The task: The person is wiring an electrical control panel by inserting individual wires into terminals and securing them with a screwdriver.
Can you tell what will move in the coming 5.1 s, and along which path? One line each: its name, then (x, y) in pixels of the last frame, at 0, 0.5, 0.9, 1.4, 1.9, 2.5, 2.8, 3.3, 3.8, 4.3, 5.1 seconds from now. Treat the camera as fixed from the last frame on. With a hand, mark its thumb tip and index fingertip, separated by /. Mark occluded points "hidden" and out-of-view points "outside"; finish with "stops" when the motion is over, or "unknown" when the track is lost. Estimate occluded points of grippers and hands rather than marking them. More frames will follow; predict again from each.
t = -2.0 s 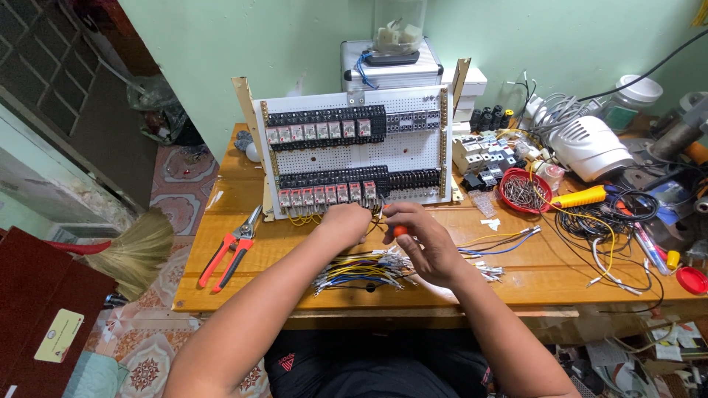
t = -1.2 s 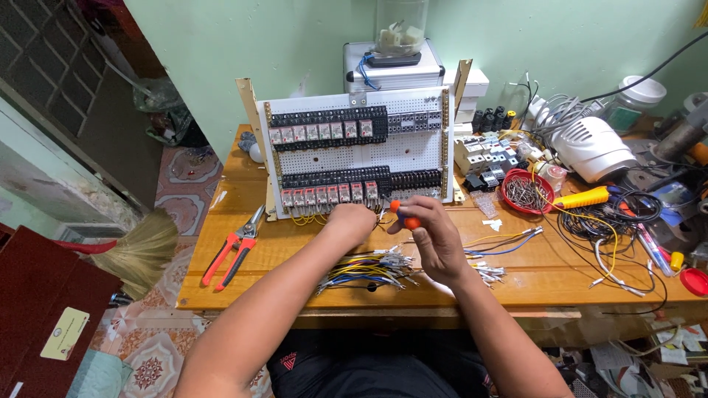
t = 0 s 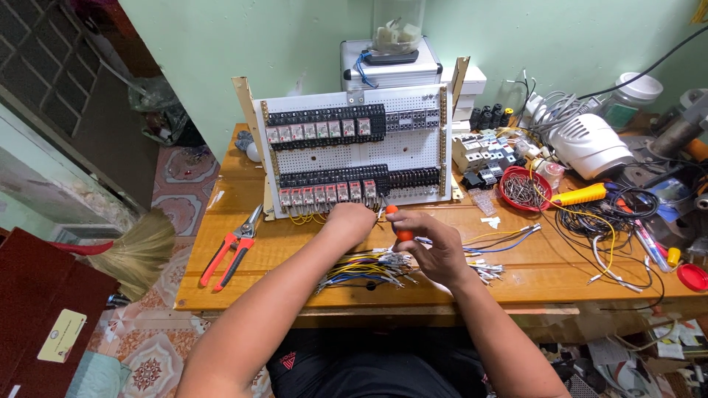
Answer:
orange and blue screwdriver: (397, 221) (391, 221) (400, 221) (391, 222) (393, 224) (397, 222) (396, 221) (389, 218) (383, 214) (388, 221) (394, 221)
right hand: (397, 244)/(396, 223) (389, 245)/(381, 227) (397, 238)/(409, 221) (389, 234)/(386, 222) (387, 241)/(391, 228) (390, 237)/(396, 224) (389, 236)/(394, 224) (372, 230)/(380, 227) (371, 228)/(370, 221) (386, 228)/(377, 228) (391, 231)/(388, 216)

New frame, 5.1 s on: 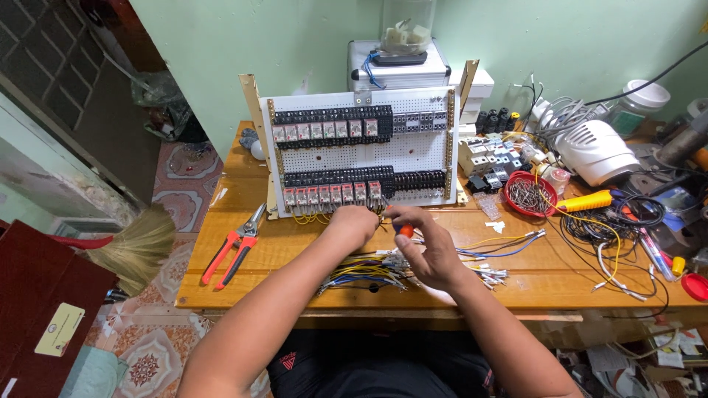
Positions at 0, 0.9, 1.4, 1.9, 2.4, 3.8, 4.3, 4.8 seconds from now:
left hand: (366, 230)/(366, 234) (383, 231)/(383, 221) (382, 223)/(382, 223) (382, 225)/(381, 225) (373, 233)/(369, 233) (368, 237)/(362, 243) stops

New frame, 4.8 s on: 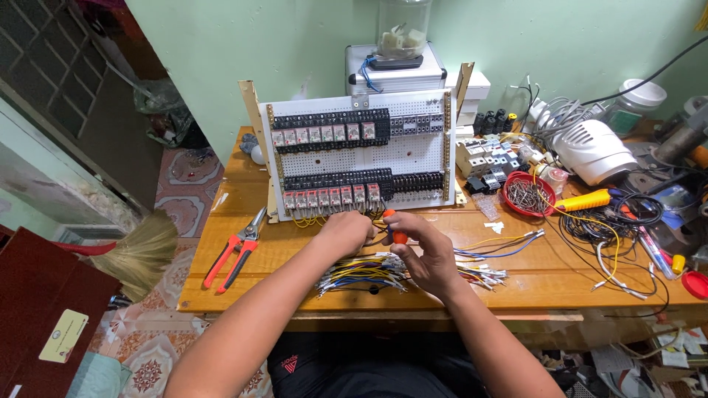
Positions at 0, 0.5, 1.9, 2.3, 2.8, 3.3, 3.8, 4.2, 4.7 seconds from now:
orange and blue screwdriver: (394, 224) (391, 226) (411, 223) (400, 224) (400, 234) (407, 229) (398, 224) stops
left hand: (368, 242)/(357, 248) (368, 243)/(359, 248) (382, 238)/(379, 223) (382, 238)/(380, 221) (381, 236)/(381, 221) (381, 237)/(383, 229) stops
right hand: (392, 246)/(393, 226) (388, 247)/(387, 229) (413, 241)/(412, 227) (388, 234)/(393, 230) (397, 234)/(387, 228) (386, 238)/(385, 224) (395, 243)/(399, 219) (393, 246)/(401, 218) (407, 236)/(401, 217)

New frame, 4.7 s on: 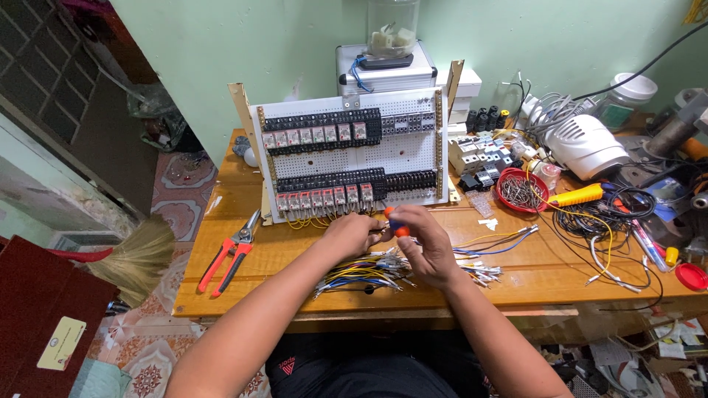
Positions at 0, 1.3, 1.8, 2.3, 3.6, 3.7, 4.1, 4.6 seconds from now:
left hand: (376, 239)/(380, 230) (376, 238)/(379, 229) (375, 239)/(373, 221) stops
right hand: (401, 236)/(394, 217) (388, 244)/(389, 222) (405, 242)/(402, 224) (405, 246)/(401, 226) (383, 228)/(380, 225) (382, 230)/(376, 225) (385, 226)/(383, 225) (376, 232)/(375, 222)

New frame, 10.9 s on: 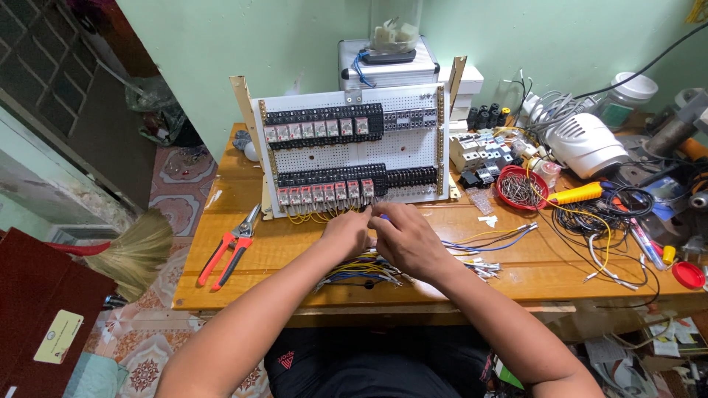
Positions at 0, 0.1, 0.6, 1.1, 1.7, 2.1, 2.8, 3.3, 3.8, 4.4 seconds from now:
right hand: (373, 231)/(370, 224) (378, 228)/(374, 222) (369, 229)/(371, 219) (381, 219)/(376, 215) (384, 224)/(376, 216) (372, 240)/(368, 223) (387, 238)/(383, 224) (381, 245)/(390, 223) (377, 245)/(388, 224) (391, 238)/(383, 225)

